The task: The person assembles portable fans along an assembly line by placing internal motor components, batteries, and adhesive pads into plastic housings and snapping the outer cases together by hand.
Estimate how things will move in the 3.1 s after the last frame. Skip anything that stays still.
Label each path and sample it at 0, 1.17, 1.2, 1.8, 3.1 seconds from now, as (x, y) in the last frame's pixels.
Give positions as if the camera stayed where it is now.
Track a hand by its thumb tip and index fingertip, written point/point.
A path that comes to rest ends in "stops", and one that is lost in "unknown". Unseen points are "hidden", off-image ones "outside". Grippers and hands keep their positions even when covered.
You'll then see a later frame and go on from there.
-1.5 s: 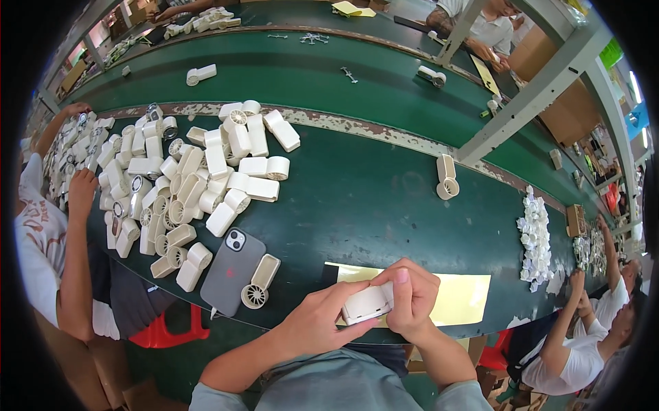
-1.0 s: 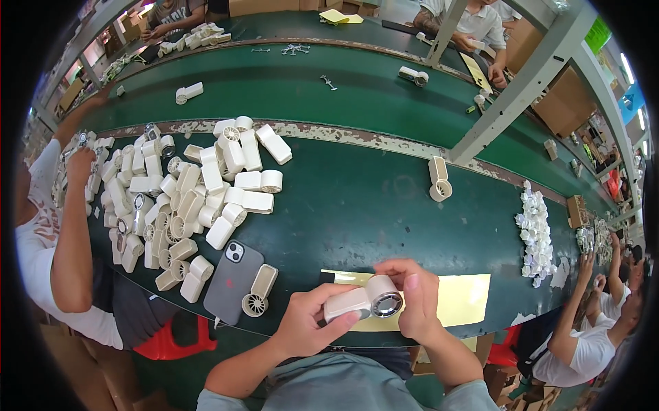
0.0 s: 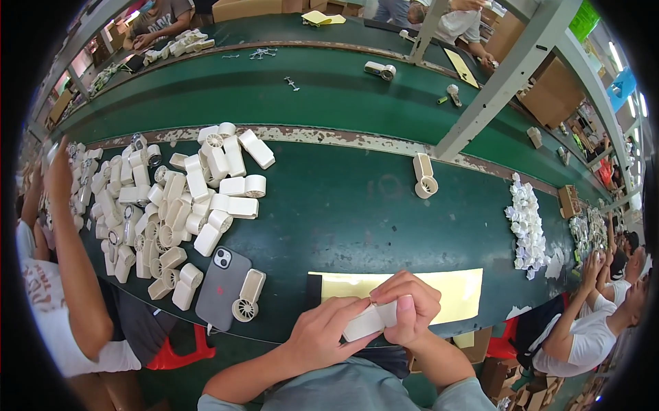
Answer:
assembled white handheld fan: (369, 321) (351, 94) stops
green plastic cup: (584, 21) (584, 21) (584, 21) (580, 21) outside
left hand: (375, 332)/(369, 298) (356, 308)/(354, 297) (355, 311)/(351, 301) (348, 309)/(345, 300) (436, 351)/(449, 341)
right hand: (404, 295)/(384, 297) (364, 157)/(369, 139) (363, 164)/(367, 140) (570, 15)/(595, 34) outside

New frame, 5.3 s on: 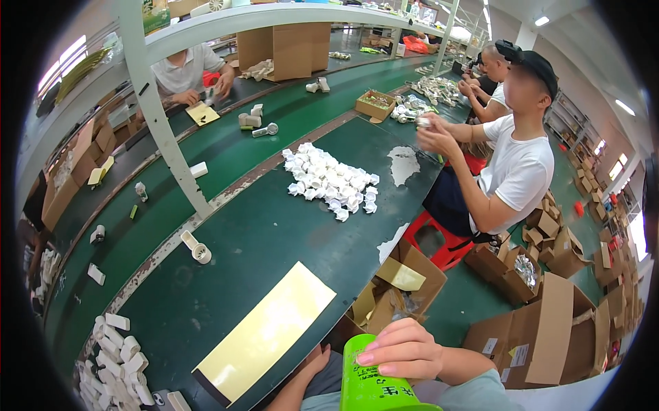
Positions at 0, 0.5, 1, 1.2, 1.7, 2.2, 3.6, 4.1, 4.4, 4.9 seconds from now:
green plastic cup: (373, 376) (374, 376) (373, 376) (372, 377) (371, 376) (369, 376) (362, 377) stops
right hand: (375, 384)/(374, 364) (375, 380)/(374, 362) (375, 370)/(381, 362) (378, 386)/(375, 365) (377, 381)/(373, 365) (376, 380)/(372, 366) (366, 377)/(370, 372) (365, 377)/(369, 374) (365, 381)/(366, 380) (368, 388)/(368, 387)

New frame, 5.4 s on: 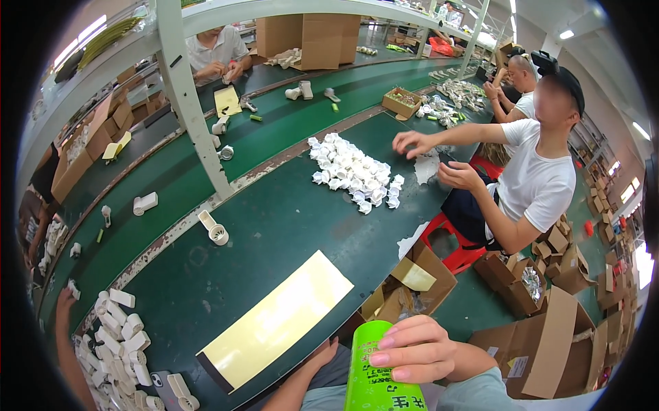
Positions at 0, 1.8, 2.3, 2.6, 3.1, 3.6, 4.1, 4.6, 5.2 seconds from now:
green plastic cup: (379, 370) (386, 367) (387, 363) (387, 363) (390, 366) (411, 306) (357, 289) hidden hidden
right hand: (385, 375)/(390, 369) (384, 367)/(395, 354) (394, 378)/(402, 373) (395, 380)/(403, 375) (395, 370)/(401, 358) (407, 322)/(420, 309) (361, 297)/(369, 294) (371, 326)/(370, 322) (326, 345)/(318, 337)

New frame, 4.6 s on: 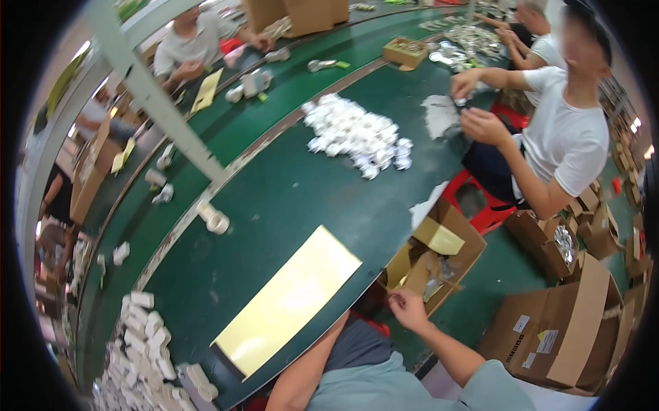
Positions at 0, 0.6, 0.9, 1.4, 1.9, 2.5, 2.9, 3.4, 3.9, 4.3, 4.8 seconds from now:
chrome fan front with motor: (163, 194) (163, 194) (163, 194) (154, 209) (137, 251) (198, 293) (203, 285) (198, 280) (193, 286) (194, 284) (195, 280)
green battery: hidden (164, 182) (164, 182) (164, 182) (176, 238) (239, 284) (253, 286) (242, 278) (237, 283) (245, 281) (251, 277)
left hand: (335, 287)/(331, 269) (225, 322)/(211, 309) unknown
right hand: (394, 299)/(394, 294) (343, 325)/(334, 316) (298, 366)/(289, 357) (171, 202)/(162, 184) (147, 224)/(149, 229) (217, 249)/(216, 277) (223, 240)/(219, 262) (222, 256)/(219, 254) (218, 269)/(214, 257) (217, 262)/(216, 255) (221, 252)/(218, 254)

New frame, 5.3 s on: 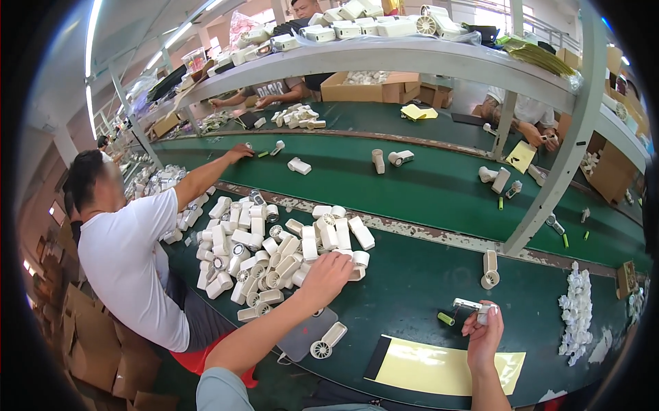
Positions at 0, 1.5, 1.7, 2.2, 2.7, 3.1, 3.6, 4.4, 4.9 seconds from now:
chrome fan front with motor: (475, 307) (427, 328) (431, 327) (433, 328) (432, 335) (416, 342) (440, 326) (387, 326) (387, 326)
green battery: (446, 319) (394, 354) (393, 358) (397, 364) (393, 366) (400, 366) (397, 351) (377, 330) (375, 340)
white fan housing shell: (350, 270) (412, 343) (415, 345) (414, 349) (409, 348) (409, 362) (403, 353) (383, 327) (379, 337)
yellow adhesive pad backing sheet: (445, 369) (445, 369) (445, 369) (445, 369) (445, 369) (445, 369) (445, 369) (446, 371) (453, 357)
left hand: (350, 275)/(351, 262) (394, 333)/(412, 331) (401, 339)/(415, 338) (405, 347)/(422, 340) (399, 349)/(411, 335) (389, 337)/(417, 348) (393, 352)/(410, 342) (373, 331)/(378, 314) (373, 344)/(375, 323)
right hand: (496, 307)/(484, 302) (441, 340)/(444, 324) (446, 335)/(447, 322) (449, 334)/(449, 323) (442, 344)/(450, 328) (434, 351)/(429, 335) (450, 335)/(452, 321) (387, 361)/(393, 347) (390, 353)/(396, 337)

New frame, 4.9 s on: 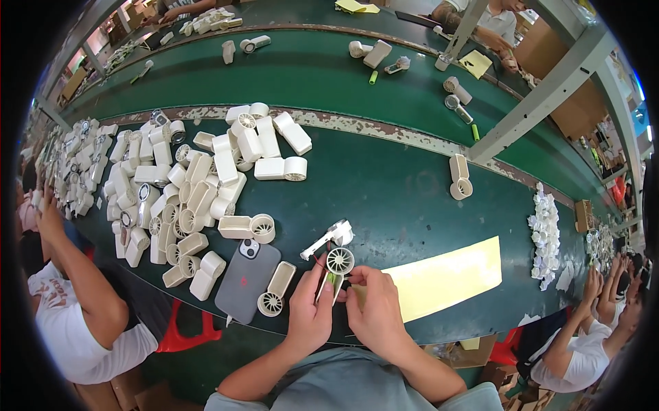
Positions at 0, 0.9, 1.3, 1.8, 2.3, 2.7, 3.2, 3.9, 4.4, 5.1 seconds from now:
green battery: (333, 278) (321, 283) (350, 270) (378, 271) (379, 267) (374, 273) (374, 284) hidden hidden hidden
white fan housing shell: (336, 271) (325, 273) (356, 266) (383, 268) (384, 265) (379, 268) (380, 281) (365, 303) stops
yellow adhesive pad backing sheet: (427, 283) (426, 258) (433, 259) (432, 244) (421, 247) stops
small black adhesive pad: hidden hidden hidden hidden (415, 272) (411, 271) (406, 289) (368, 303) hidden hidden
left hand: (330, 283)/(327, 254) (321, 286)/(317, 255) (349, 277)/(355, 249) (379, 272)/(387, 257) (375, 271)/(385, 247) (372, 279)/(377, 255) (371, 287)/(383, 272) (368, 298)/(364, 312) (359, 309)/(374, 309) (369, 306)/(380, 306)
right hand: (355, 291)/(359, 271) (350, 309)/(341, 289) (353, 310)/(345, 290) (349, 321)/(342, 310) (422, 265)/(422, 257) (416, 279)/(415, 261) (415, 297)/(415, 281) (383, 309)/(377, 296) (384, 311)/(382, 303) (390, 308)/(375, 303)

